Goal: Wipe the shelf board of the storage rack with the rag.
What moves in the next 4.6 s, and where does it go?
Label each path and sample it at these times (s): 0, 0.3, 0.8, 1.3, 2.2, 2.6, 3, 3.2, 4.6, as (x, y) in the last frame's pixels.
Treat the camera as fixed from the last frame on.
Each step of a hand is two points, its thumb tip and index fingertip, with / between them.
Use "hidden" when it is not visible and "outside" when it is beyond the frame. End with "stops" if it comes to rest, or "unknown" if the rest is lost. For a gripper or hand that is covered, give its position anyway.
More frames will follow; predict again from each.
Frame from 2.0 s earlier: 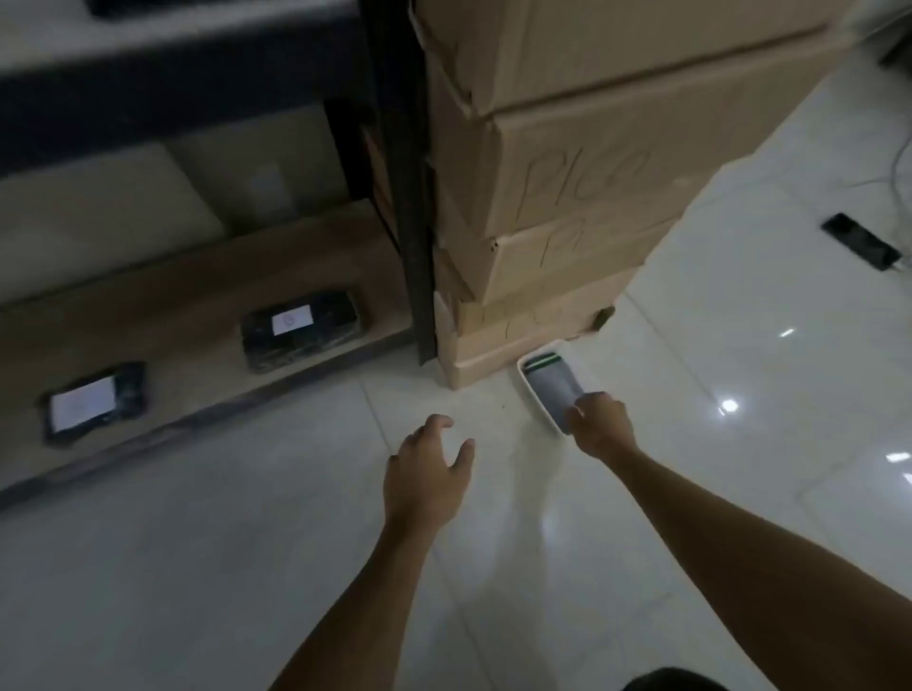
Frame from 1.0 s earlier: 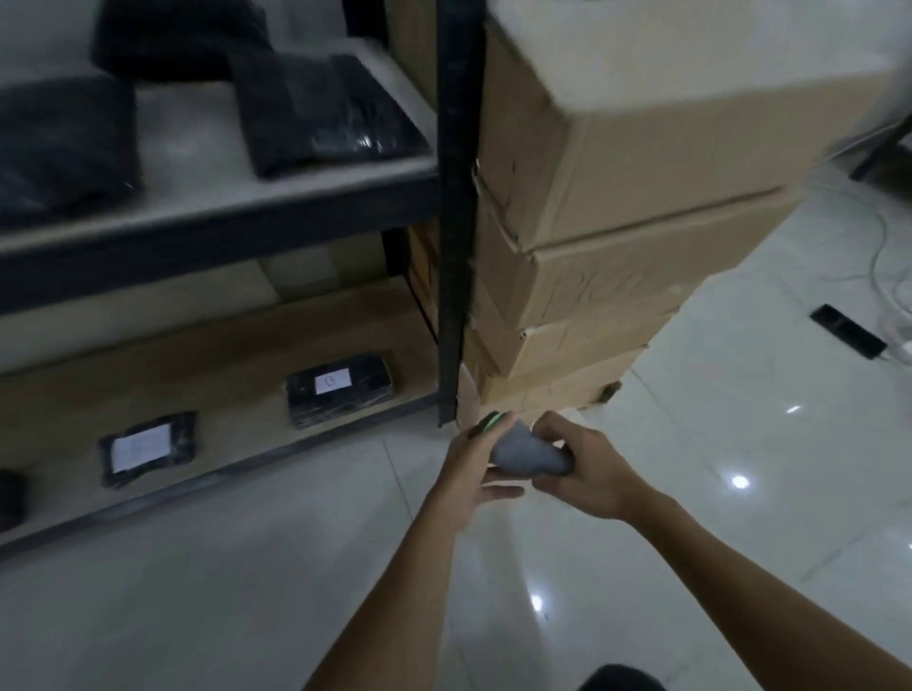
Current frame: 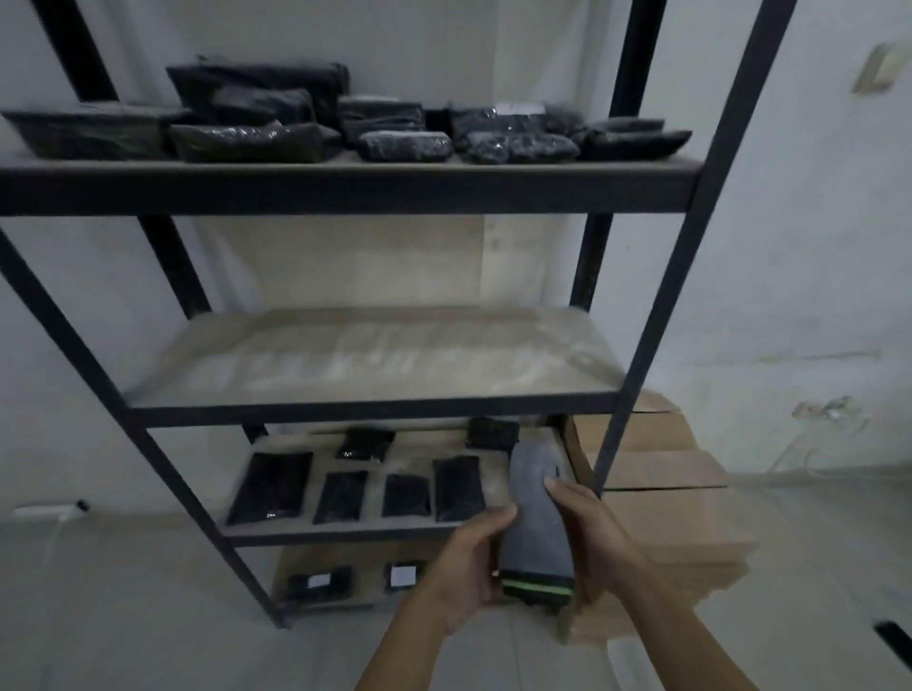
gray rag with green and black stripes: (537, 524) (516, 470) (549, 353) (573, 316) (570, 310) (555, 335) (586, 325) (571, 332) (516, 320)
left hand: (527, 508)/(539, 516) (534, 482)/(524, 469) (457, 382)/(450, 373) (439, 376)/(431, 359) (433, 373)/(424, 357) stops
right hand: (532, 482)/(514, 490) (505, 426)/(501, 447) (547, 335)/(550, 349) (577, 318)/(588, 319) (574, 313)/(585, 307) (555, 343)/(565, 332) (591, 333)/(602, 319) (582, 346)/(575, 324) (518, 324)/(516, 317)

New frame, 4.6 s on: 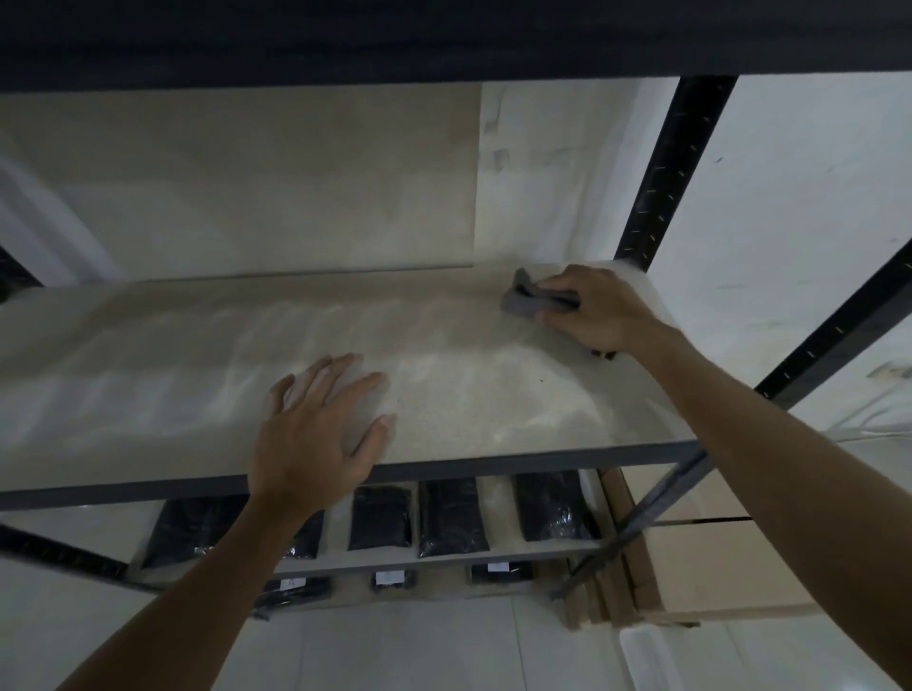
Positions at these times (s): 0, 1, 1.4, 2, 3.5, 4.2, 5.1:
gray rag with green and black stripes: (536, 299) (505, 267) (510, 264) (499, 335) (508, 428) (470, 431) (537, 261)
left hand: (380, 417)/(371, 377) (378, 417)/(370, 380) (380, 418)/(372, 380) (380, 419)/(372, 381) (380, 416)/(371, 377) (377, 416)/(371, 381) (241, 404)/(236, 370)
right hand: (539, 309)/(535, 292) (511, 276)/(509, 256) (518, 272)/(508, 253) (516, 335)/(499, 329) (523, 440)/(512, 407) (486, 449)/(483, 419) (542, 261)/(541, 252)

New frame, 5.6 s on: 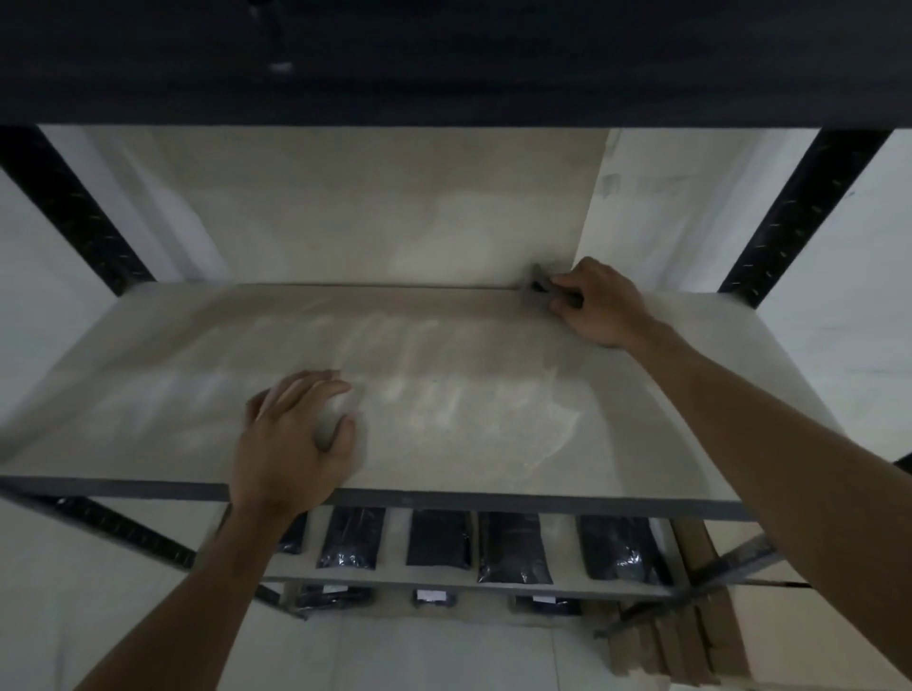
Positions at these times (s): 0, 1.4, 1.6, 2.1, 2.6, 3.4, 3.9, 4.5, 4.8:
gray rag with green and black stripes: (544, 292) (487, 339) (491, 285) (495, 290) (519, 296) (530, 353) (575, 357) (416, 469) (583, 358)
left hand: (350, 418)/(348, 390) (343, 420)/(340, 387) (345, 421)/(342, 389) (346, 421)/(343, 393) (346, 418)/(344, 392) (346, 417)/(344, 391) (344, 421)/(344, 396) (291, 414)/(296, 390) (234, 399)/(237, 371)
right hand: (549, 303)/(545, 282) (480, 337)/(464, 313) (496, 285)/(491, 261) (506, 293)/(500, 270) (526, 291)/(517, 272) (543, 354)/(532, 332) (582, 349)/(569, 332) (419, 480)/(416, 466) (585, 340)/(584, 327)

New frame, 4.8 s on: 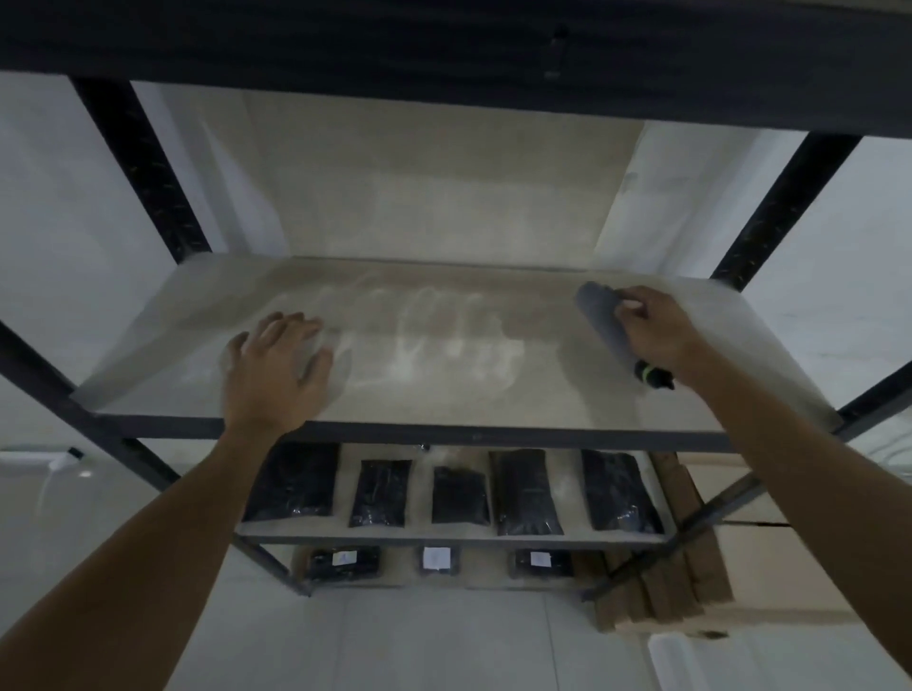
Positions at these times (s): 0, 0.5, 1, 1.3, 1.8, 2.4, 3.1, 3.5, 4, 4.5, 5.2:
gray rag with green and black stripes: (613, 326) (543, 282) (473, 264) (475, 273) (451, 265) (441, 311) (468, 276) (452, 319) (470, 322) (502, 313) (489, 325)
right hand: (618, 310)/(613, 301) (554, 286)/(541, 254) (487, 265)/(462, 251) (481, 271)/(462, 257) (461, 262)/(442, 246) (449, 318)/(429, 300) (473, 277)/(463, 257) (463, 327)/(445, 303) (486, 334)/(475, 305) (514, 320)/(510, 293) (506, 333)/(501, 305)

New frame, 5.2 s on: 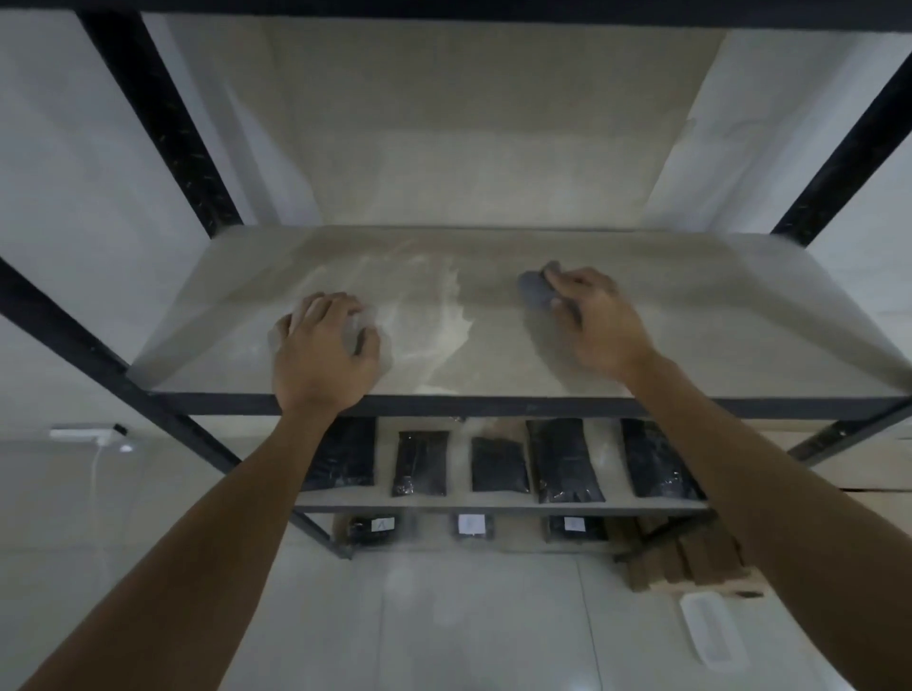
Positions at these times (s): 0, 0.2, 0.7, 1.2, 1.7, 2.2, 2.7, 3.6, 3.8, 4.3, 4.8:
gray rag with green and black stripes: (540, 289) (493, 326) (483, 300) (489, 229) (451, 224) (422, 227) (433, 250) (480, 247) (476, 240) (431, 232) (394, 231)
left hand: (366, 329)/(358, 312) (363, 328)/(357, 311) (244, 308)/(242, 294) (239, 320)/(236, 303) stops
right hand: (560, 297)/(552, 267) (511, 343)/(501, 311) (495, 309)/(485, 279) (497, 237)/(497, 221) (464, 229)/(449, 213) (438, 235)/(419, 220) (428, 251)/(410, 237) (481, 254)/(472, 238) (468, 255)/(469, 234) (430, 244)/(426, 230) (394, 240)/(386, 225)

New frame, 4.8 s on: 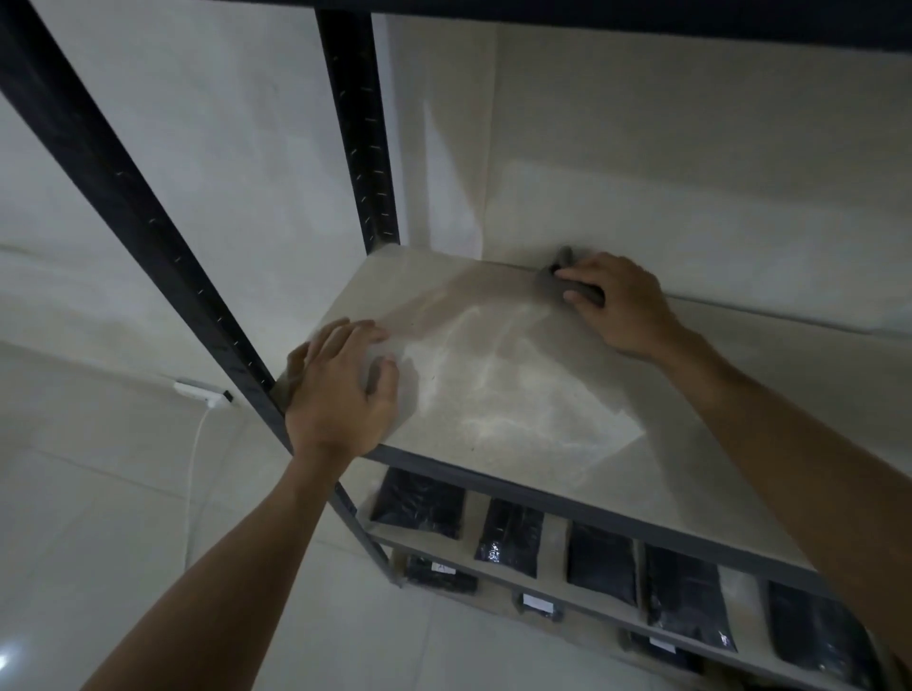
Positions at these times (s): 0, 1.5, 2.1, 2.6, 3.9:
gray rag with green and black stripes: (566, 285) (557, 303) (628, 311) (653, 337) (517, 450)
right hand: (565, 297)/(557, 276) (562, 291)/(541, 280) (633, 310)/(617, 292) (661, 351)/(652, 323) (532, 466)/(511, 427)

